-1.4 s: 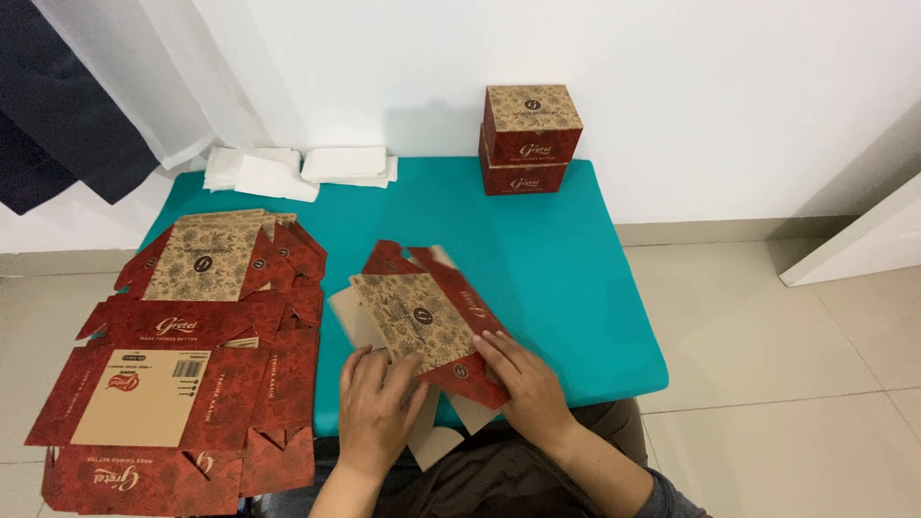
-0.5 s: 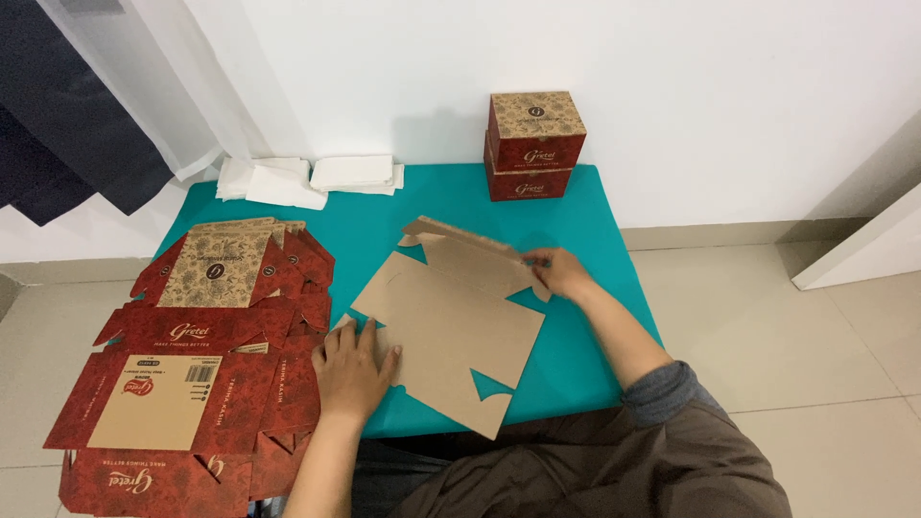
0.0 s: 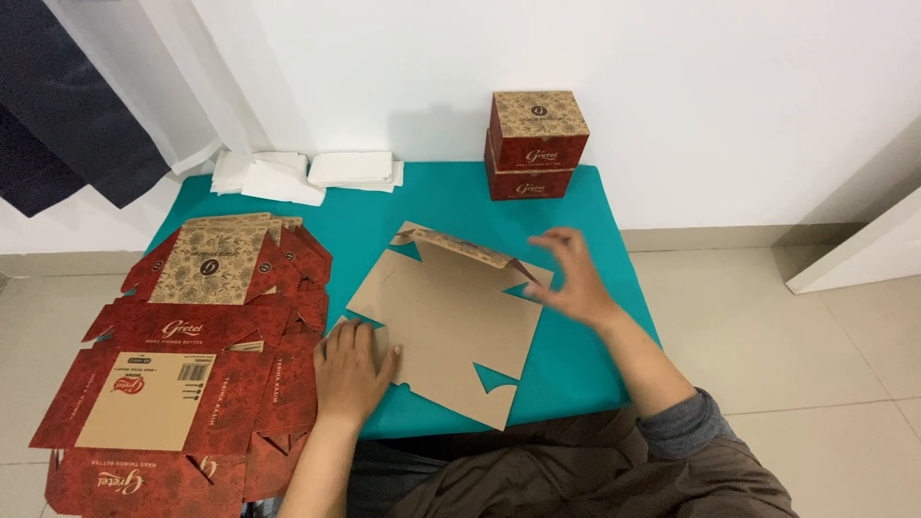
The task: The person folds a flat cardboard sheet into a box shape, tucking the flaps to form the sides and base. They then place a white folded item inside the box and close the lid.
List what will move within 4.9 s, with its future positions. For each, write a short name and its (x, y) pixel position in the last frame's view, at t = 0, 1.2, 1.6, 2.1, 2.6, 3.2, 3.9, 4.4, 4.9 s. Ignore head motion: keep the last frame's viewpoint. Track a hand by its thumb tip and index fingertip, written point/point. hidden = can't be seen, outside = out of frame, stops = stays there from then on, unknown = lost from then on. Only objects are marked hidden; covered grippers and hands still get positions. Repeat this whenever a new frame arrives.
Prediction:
red and tan cardboard box: (446, 317) (464, 315) (461, 315) (460, 314) (458, 300) stops
left hand: (394, 350)/(372, 333) (412, 359)/(383, 313) (464, 381)/(453, 330) (433, 436)/(416, 349) (406, 361)/(410, 353) (430, 326)/(418, 291) (493, 327)/(481, 285) (494, 331)/(495, 340) (384, 305)/(405, 289)
right hand: (520, 285)/(530, 241) (534, 331)/(545, 282) (480, 404)/(480, 342) (526, 423)/(517, 372) (551, 346)/(542, 341) (520, 332)/(507, 327) (514, 350)/(497, 344) (516, 340)/(492, 313) (524, 365)/(515, 359)

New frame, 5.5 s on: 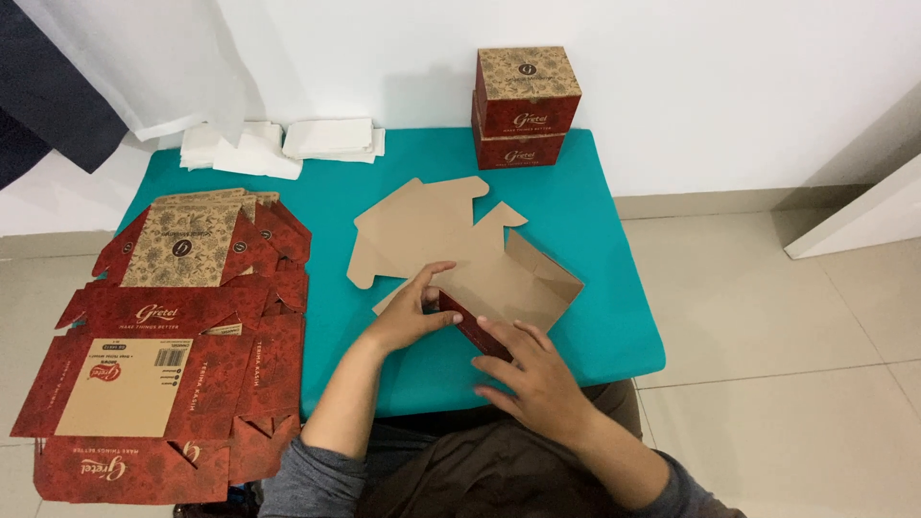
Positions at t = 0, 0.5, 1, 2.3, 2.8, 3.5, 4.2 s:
red and tan cardboard box: (468, 273) (464, 275) (464, 274) (448, 286) (441, 280) (461, 267) (444, 264)
left hand: (462, 313)/(460, 266) (461, 315)/(466, 298) (463, 315)/(467, 304) (421, 377)/(407, 327) (460, 384)/(440, 346) (407, 312)/(407, 321) (410, 315)/(408, 324)
right hand: (476, 389)/(476, 365) (511, 348)/(516, 344) (507, 347)/(510, 345) (488, 385)/(491, 366) (536, 318)/(527, 285) (481, 313)/(482, 310) (445, 309)/(441, 307)

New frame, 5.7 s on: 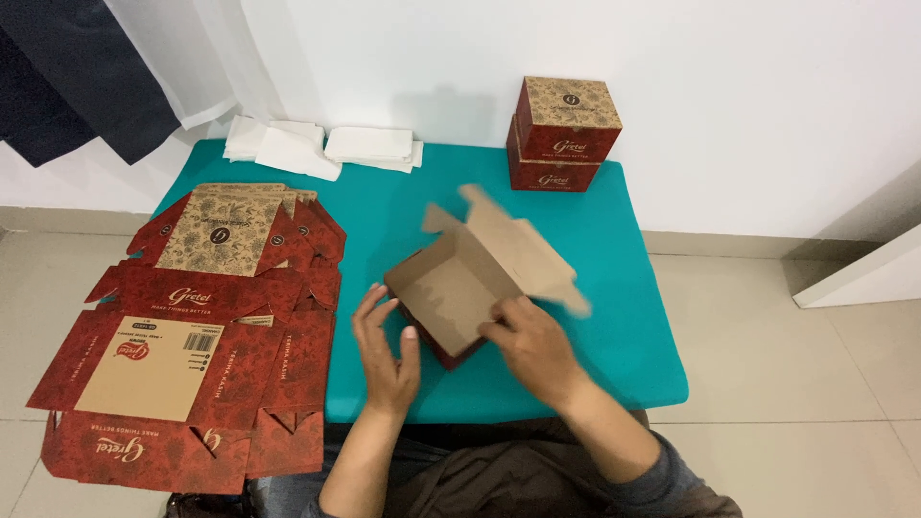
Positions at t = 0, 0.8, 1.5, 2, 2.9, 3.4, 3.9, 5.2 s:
red and tan cardboard box: (475, 281) (487, 300) (504, 300) (502, 300) (507, 298) (507, 297) (502, 307) (491, 278)
left hand: (405, 327)/(400, 303) (403, 313)/(419, 285) (459, 333)/(464, 332) (464, 325)/(465, 317) (477, 334)/(493, 329) (490, 346)/(502, 340) (462, 348)/(470, 349) (421, 317)/(429, 304)
right hand: (498, 328)/(485, 331) (546, 329)/(534, 307) (518, 364)/(509, 357) (516, 362)/(506, 353) (516, 364)/(504, 354) (512, 365)/(509, 364) (578, 344)/(574, 335) (496, 317)/(494, 330)

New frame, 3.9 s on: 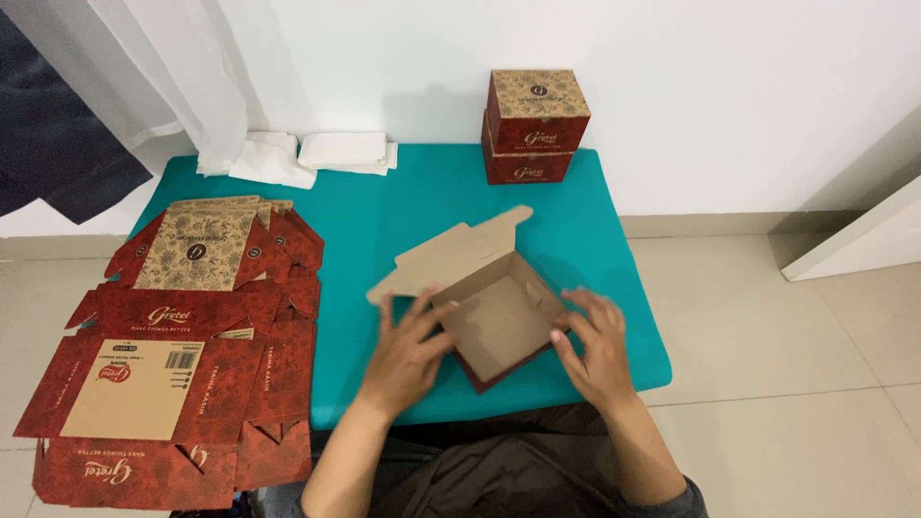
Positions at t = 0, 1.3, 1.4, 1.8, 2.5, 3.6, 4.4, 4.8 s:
red and tan cardboard box: (479, 302) (468, 274) (467, 270) (472, 275) (473, 272) (479, 270) (472, 268) (484, 286)
left hand: (442, 346)/(451, 346) (399, 318)/(406, 304) (414, 344)/(421, 326) (483, 326)/(486, 320) (468, 306)/(487, 309) (467, 349)/(481, 338) (460, 342)/(466, 352) (451, 348)/(441, 362)
right hand: (555, 333)/(553, 325) (477, 313)/(476, 325) (480, 310)/(477, 324) (481, 315)/(478, 335) (534, 322)/(523, 342) (471, 351)/(473, 382) (500, 340)/(489, 363) (495, 377)/(486, 391)

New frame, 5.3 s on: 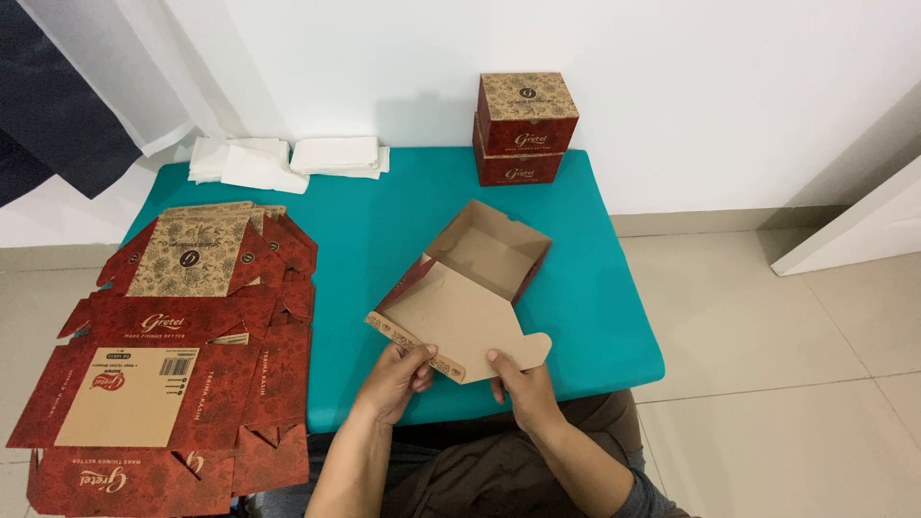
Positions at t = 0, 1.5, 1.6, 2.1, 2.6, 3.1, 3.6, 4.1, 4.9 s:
red and tan cardboard box: (469, 288) (466, 286) (463, 286) (453, 285) (450, 300) (457, 300) (461, 335) stops
left hand: (436, 346)/(421, 365) (449, 371)/(438, 389) (438, 367)/(424, 384) (364, 279)/(352, 273) (392, 250)/(376, 205) (395, 208)/(410, 196) (391, 320)/(393, 268) (404, 325)/(409, 285) (411, 354)/(412, 313)
right hand: (492, 353)/(489, 354) (495, 316)/(485, 338) (495, 319)/(478, 350) (524, 337)/(529, 329) (503, 291)/(511, 261) (522, 269)/(515, 215) (518, 319)/(519, 272) (514, 318)/(510, 270) (511, 344)/(503, 302)

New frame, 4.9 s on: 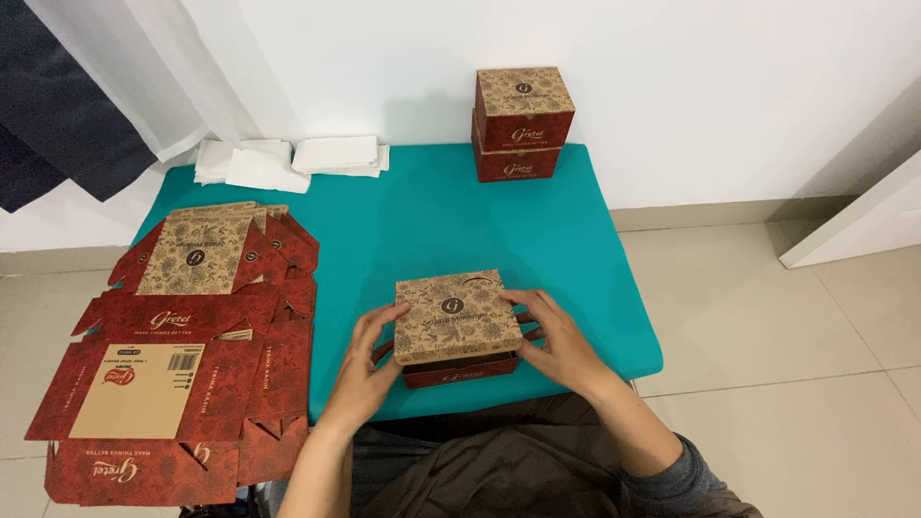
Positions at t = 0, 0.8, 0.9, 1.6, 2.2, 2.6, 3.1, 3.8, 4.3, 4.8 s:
red and tan cardboard box: (456, 327) (451, 322) (451, 322) (449, 277) (451, 274) (454, 283) (451, 304) stops
white folded napkin: (268, 171) (268, 171) (268, 171) (268, 171) (271, 170) (277, 153) (415, 277) (456, 309) (457, 328) (462, 324)
left hand: (408, 346)/(409, 306) (421, 364)/(404, 313) (423, 363)/(402, 309) (292, 202)/(295, 196) (293, 194)/(291, 197) (258, 163)/(255, 163) (355, 298)/(354, 300) (403, 318)/(413, 309) (411, 340)/(420, 333) (414, 339)/(422, 325)
right hand: (507, 336)/(499, 295) (508, 347)/(499, 319) (509, 328)/(503, 305) (498, 193)/(490, 207) (501, 192)/(501, 202) (514, 185)/(497, 202) (471, 302)/(486, 252) (504, 317)/(499, 312) (473, 339)/(494, 332) (469, 347)/(493, 331)

